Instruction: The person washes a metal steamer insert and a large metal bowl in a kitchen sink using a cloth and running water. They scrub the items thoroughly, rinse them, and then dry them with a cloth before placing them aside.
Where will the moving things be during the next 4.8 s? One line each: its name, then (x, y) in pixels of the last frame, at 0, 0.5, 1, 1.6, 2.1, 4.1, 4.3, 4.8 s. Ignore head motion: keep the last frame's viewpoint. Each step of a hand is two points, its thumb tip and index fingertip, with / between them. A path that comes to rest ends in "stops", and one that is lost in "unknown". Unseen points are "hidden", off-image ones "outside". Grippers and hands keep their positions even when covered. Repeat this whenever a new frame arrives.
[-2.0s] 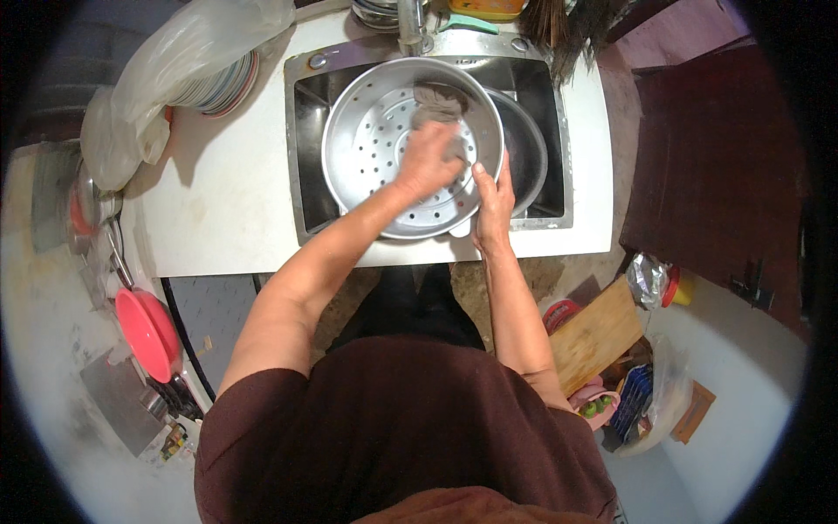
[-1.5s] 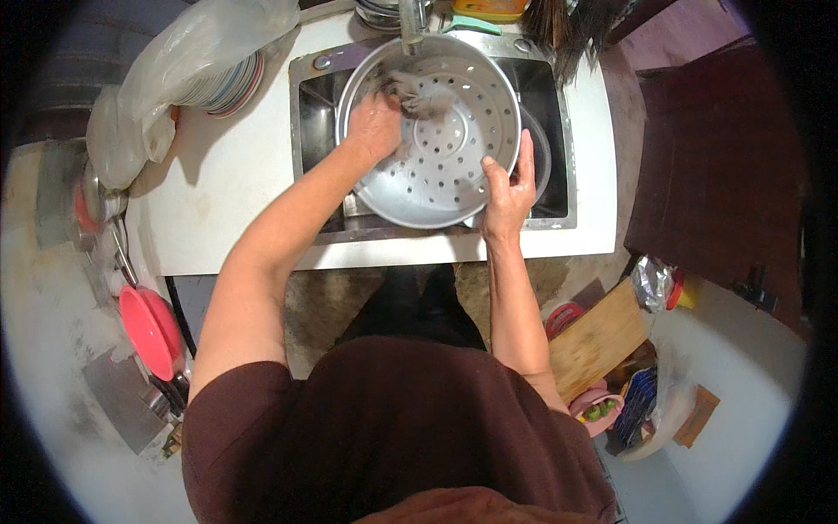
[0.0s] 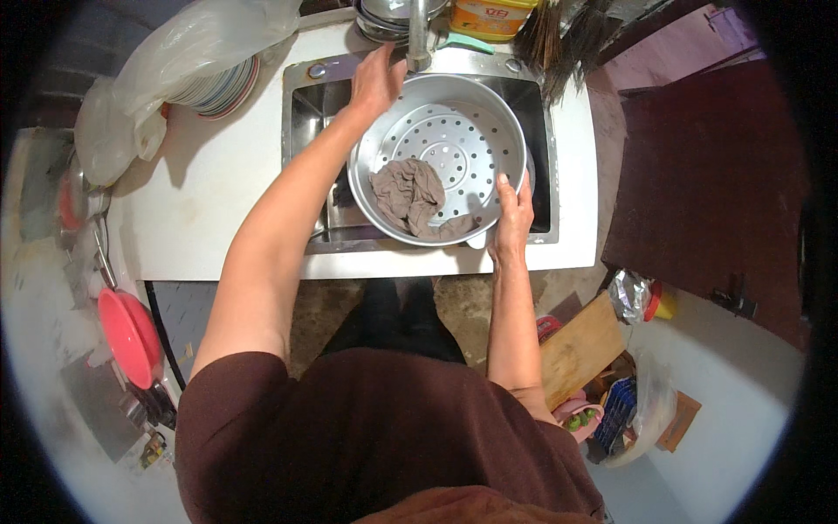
perforated metal steamer insert: (439, 160) (434, 160) (413, 166) (414, 155) (398, 163) (434, 177) (439, 155) (431, 177)
gray-brown dishcloth: (411, 196) (411, 196) (393, 192) (428, 181) (391, 90) (444, 117) (392, 83) (419, 109)
left hand: (404, 60)/(400, 52) (387, 52)/(376, 44) (390, 156)/(388, 136) (468, 212)/(471, 189) (394, 118)/(403, 114) (442, 130)/(432, 98) (409, 81)/(399, 73) (405, 113)/(402, 100)
right hand: (501, 180)/(516, 165) (496, 181)/(510, 168) (474, 180)/(489, 169) (491, 170)/(496, 152) (471, 179)/(472, 167) (476, 138)/(472, 149) (490, 139)/(484, 154) (448, 165)/(432, 149)

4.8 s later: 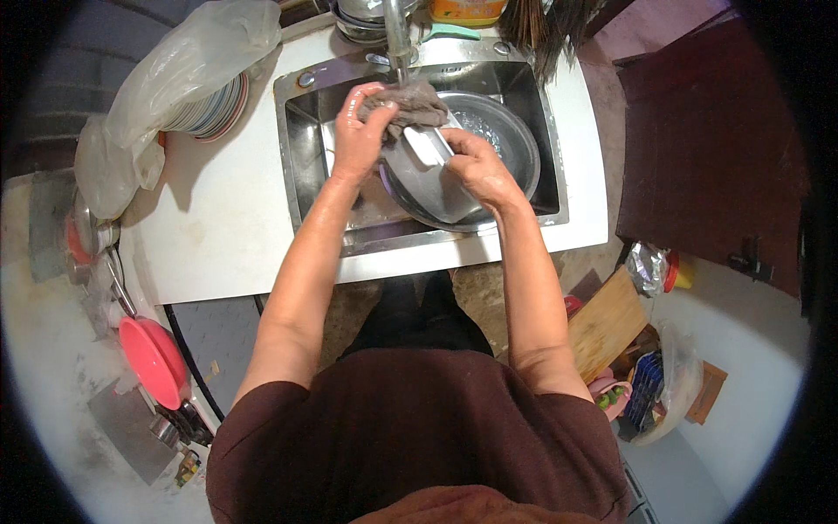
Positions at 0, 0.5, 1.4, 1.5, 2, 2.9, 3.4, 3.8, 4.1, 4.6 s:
perforated metal steamer insert: (432, 170) (434, 153) (426, 140) (427, 138) (426, 136) (435, 121) (465, 139) (477, 143) (463, 161) (433, 172)
gray-brown dishcloth: (407, 105) (397, 106) (403, 141) (404, 137) (408, 134) (399, 120) (403, 167) (386, 129) (375, 127) (358, 123)
left hand: (396, 110)/(392, 97) (394, 133)/(396, 116) (409, 162)/(390, 132) (411, 157)/(390, 119) (404, 140)/(401, 114) (403, 129)/(393, 109) (397, 166)/(387, 161) (385, 119)/(411, 120) (384, 92)/(402, 93) (372, 101)/(380, 94)
right hand: (447, 157)/(429, 143) (419, 157)/(407, 137) (433, 128)/(417, 115) (431, 129)/(416, 114) (409, 172)/(400, 150) (424, 133)/(417, 131) (513, 145)/(504, 133) (553, 181)/(539, 164) (548, 189)/(529, 170) (452, 207)/(461, 207)

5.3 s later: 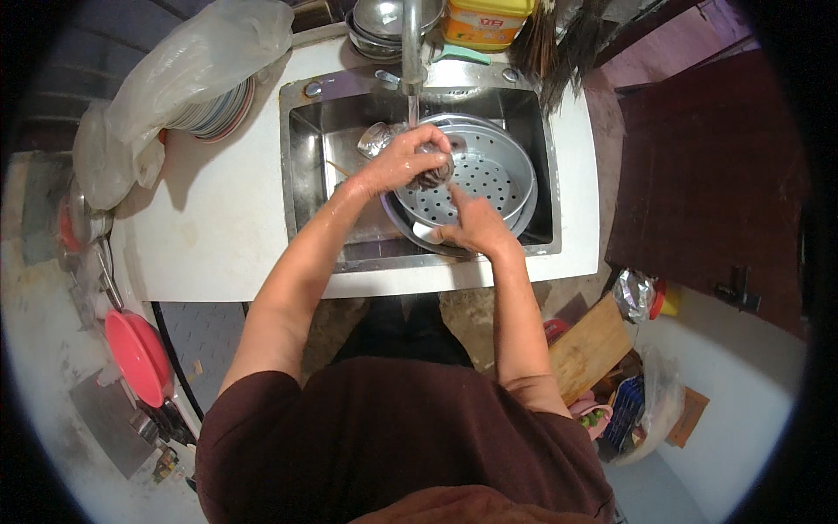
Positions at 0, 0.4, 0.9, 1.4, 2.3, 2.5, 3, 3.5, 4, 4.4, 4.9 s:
gray-brown dishcloth: (433, 168) (413, 157) (405, 153) (427, 155) (372, 191) (371, 190) (346, 188) (351, 191) (351, 187) (319, 221) (265, 284)
left hand: (444, 158)/(446, 152) (384, 121)/(383, 110) (396, 72)/(395, 78) (415, 166)/(424, 123) (347, 170)/(367, 154) (352, 173)/(363, 154) (292, 175)/(357, 132) (359, 150)/(367, 141) (340, 159)/(328, 156) (364, 182)/(380, 151) (182, 310)/(220, 282)
right hand: (446, 221)/(450, 195) (430, 174)/(438, 136) (427, 161)/(420, 138) (440, 136)/(427, 125) (386, 183)/(375, 178) (364, 186)/(370, 177) (360, 181)/(326, 183) (338, 202)/(335, 201) (342, 205)/(357, 189) (321, 232)/(319, 221) (318, 301)/(277, 289)

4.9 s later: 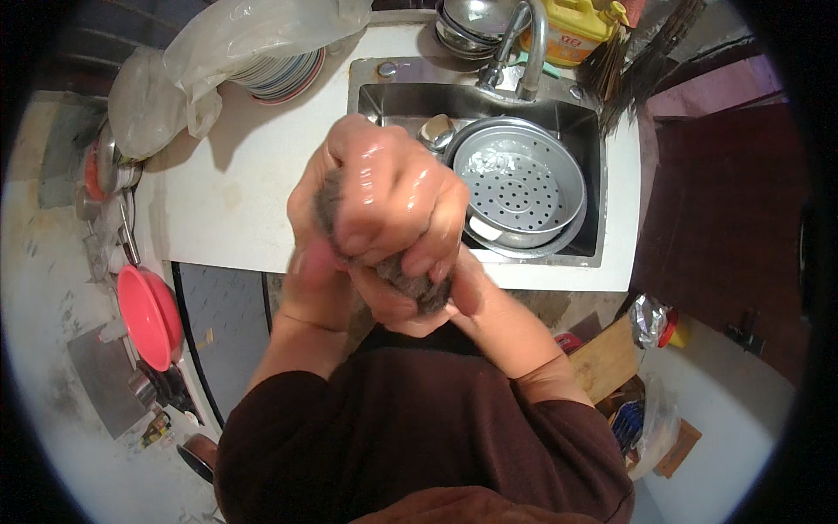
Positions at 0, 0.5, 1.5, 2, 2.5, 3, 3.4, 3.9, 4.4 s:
perforated metal steamer insert: (517, 183) (517, 183) (517, 183) (517, 183) (514, 173) (544, 159) (566, 168) (552, 178) (505, 262)
gray-brown dishcloth: (386, 255) (404, 191) (397, 191) (411, 180) (379, 207) (411, 225) (448, 214) (431, 263) (544, 296)
left hand: (280, 276)/(350, 247) (425, 156)/(420, 157) (400, 154)/(387, 157) (384, 168)/(387, 155) (355, 193)/(356, 184) (351, 180)/(394, 157) (432, 196)/(430, 186) (372, 211)/(389, 213) (550, 305)/(576, 277)
right hand: (431, 281)/(380, 264) (378, 214)/(384, 202) (385, 203)/(407, 186) (437, 203)/(457, 174) (550, 181)/(554, 188) (630, 186)/(612, 177) (644, 199)/(625, 190) (618, 204)/(602, 212) (564, 267)/(559, 269)

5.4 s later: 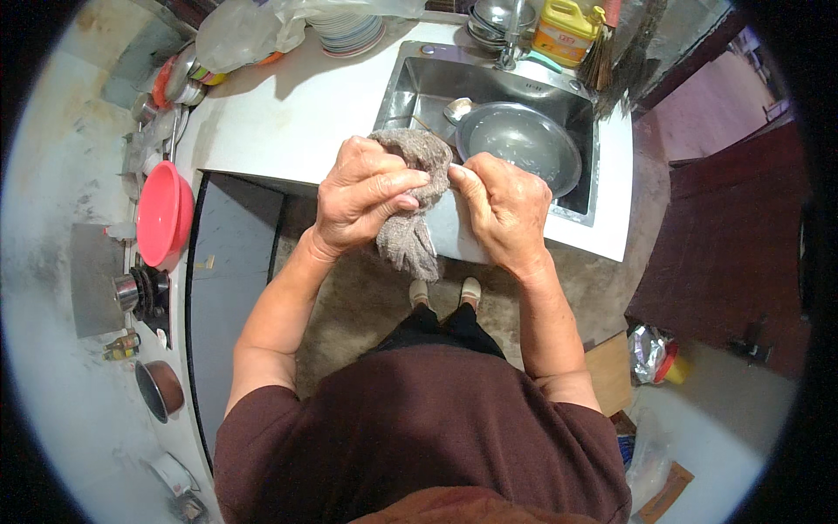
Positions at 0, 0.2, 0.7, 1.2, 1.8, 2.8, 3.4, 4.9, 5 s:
perforated metal steamer insert: (443, 216) (440, 205) (457, 182) (444, 184) (392, 132) (441, 195) (435, 177) (460, 172) (457, 173)
gray-brown dishcloth: (411, 196) (395, 195) (404, 228) (377, 194) (408, 173) (338, 217) (317, 206) (327, 167) (350, 189)
left hand: (415, 202)/(420, 176) (353, 145)/(371, 137) (411, 187)/(423, 173) (359, 154)/(360, 131) (440, 205)/(433, 172) (320, 135)/(342, 139) (321, 146)/(337, 156) (334, 112)/(344, 104) (341, 118)/(347, 108)
right hand: (455, 169)/(470, 182) (471, 166)/(484, 179) (461, 181)/(484, 185) (489, 152)/(494, 163) (467, 141)/(467, 159) (541, 158)/(532, 179) (521, 141)/(516, 99) (552, 188)/(552, 214) (552, 188)/(552, 214)

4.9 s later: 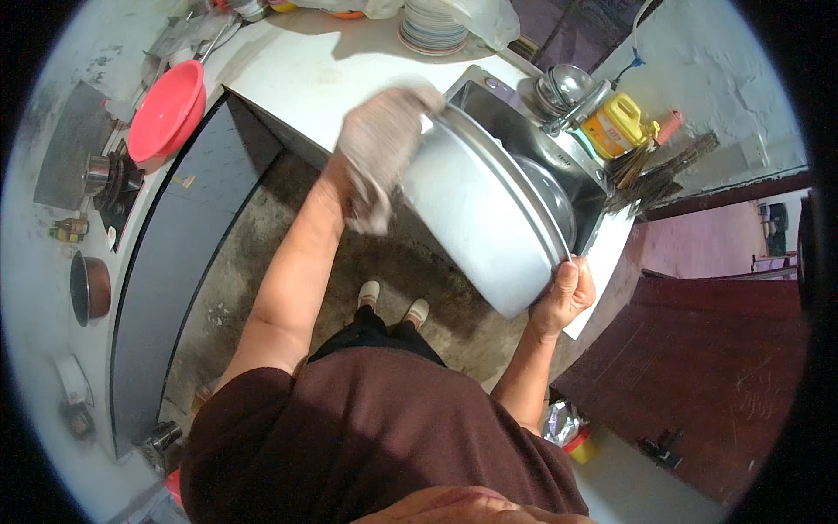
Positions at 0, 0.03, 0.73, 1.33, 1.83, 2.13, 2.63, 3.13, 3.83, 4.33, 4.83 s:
perforated metal steamer insert: (487, 210) (484, 209) (481, 224) (465, 257) (473, 230) (476, 224) (486, 222) (481, 220) (482, 222) (468, 240) (457, 245)
gray-brown dishcloth: (382, 151) (395, 183) (378, 175) (401, 218) (344, 206) (347, 186) (336, 204) (414, 211) (353, 182) (356, 186) (411, 213)
left hand: (418, 105)/(426, 101) (422, 114)/(428, 107) (391, 128)/(400, 118) (462, 204)/(488, 180) (374, 148)/(392, 143) (362, 141)/(370, 125) (348, 158)/(360, 143) (417, 168)/(421, 150) (362, 137)/(378, 126) (401, 162)/(414, 152) (450, 206)/(462, 188)
right hand: (567, 260)/(555, 280) (567, 260)/(555, 280) (599, 264)/(578, 284) (571, 260)/(561, 287) (596, 256)/(578, 281) (592, 254)/(575, 276) (583, 249)/(570, 277) (542, 246)/(540, 281) (577, 267)/(561, 294) (579, 263)/(557, 249) (476, 249)/(501, 200)

